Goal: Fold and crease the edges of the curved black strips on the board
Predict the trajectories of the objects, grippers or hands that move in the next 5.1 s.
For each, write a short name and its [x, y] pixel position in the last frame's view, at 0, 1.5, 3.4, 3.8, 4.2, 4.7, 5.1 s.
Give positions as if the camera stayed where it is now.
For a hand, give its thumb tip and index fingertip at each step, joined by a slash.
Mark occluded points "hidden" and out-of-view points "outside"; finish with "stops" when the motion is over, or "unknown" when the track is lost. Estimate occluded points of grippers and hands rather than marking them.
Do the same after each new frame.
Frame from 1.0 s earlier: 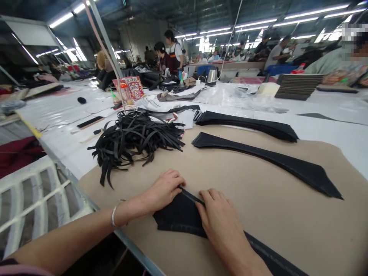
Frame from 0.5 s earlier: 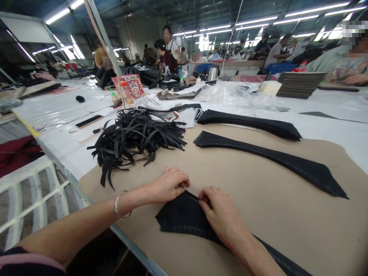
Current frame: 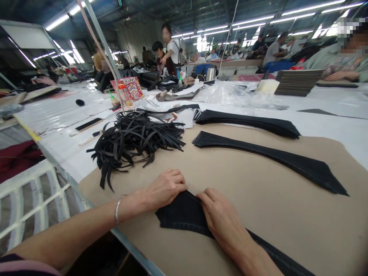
curved black fabric strip: [241, 239] [253, 243] [211, 201] [243, 234] [264, 252] [272, 257] [271, 255]
left hand: [183, 188]/[185, 192] [188, 205]/[203, 205] [211, 215]/[207, 211] [229, 241]/[242, 225] [225, 238]/[250, 236] [244, 247]/[267, 245] [216, 217]/[229, 219]
right hand: [204, 202]/[197, 204] [233, 224]/[223, 221] unknown

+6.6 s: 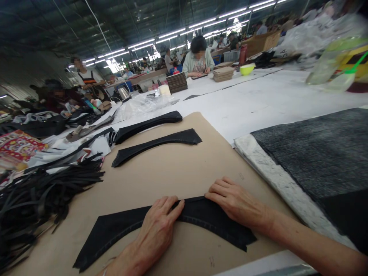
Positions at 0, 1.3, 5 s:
curved black fabric strip: [171, 209] [171, 211] [160, 140]
curved black fabric strip: [351, 207] [351, 207] outside
left hand: [170, 211]/[185, 202] [192, 209]/[207, 198] [185, 163]/[187, 149]
right hand: [215, 198]/[206, 200] [249, 199]/[224, 194] outside

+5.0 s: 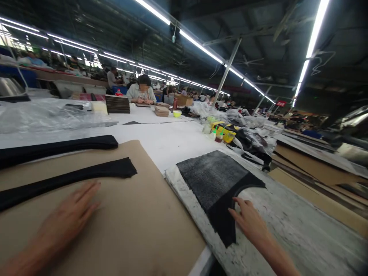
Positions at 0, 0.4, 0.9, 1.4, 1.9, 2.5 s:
curved black fabric strip: [231, 195] [242, 197] [248, 200] [255, 196] [259, 195] [262, 195]
left hand: [109, 205]/[116, 186] [199, 223]/[211, 210] [216, 247]/[226, 250] [225, 229]/[237, 219] [230, 221]/[235, 221] [232, 222]/[239, 224]
right hand: [231, 204]/[228, 199] [239, 220]/[231, 204] [235, 217]/[233, 224] [238, 215]/[248, 224] [240, 219]/[243, 228] [238, 216]/[244, 225]

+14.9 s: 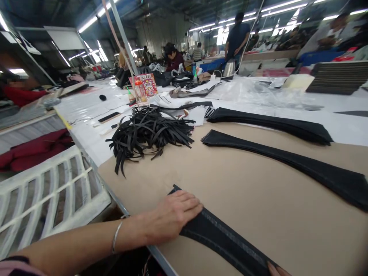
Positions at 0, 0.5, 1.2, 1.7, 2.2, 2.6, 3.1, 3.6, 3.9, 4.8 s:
curved black fabric strip: [244, 255] [237, 248] [249, 259] [248, 259] [242, 254] [240, 253] [241, 255] [261, 271] [261, 271] outside
left hand: [193, 216]/[204, 210] [169, 181]/[179, 183] [182, 194]/[184, 198] [182, 196]/[183, 200] [180, 196]/[182, 203] [180, 203]/[183, 204] [177, 202]/[188, 202] [184, 215]/[200, 215] [185, 216]/[201, 216] [226, 252]/[243, 253]

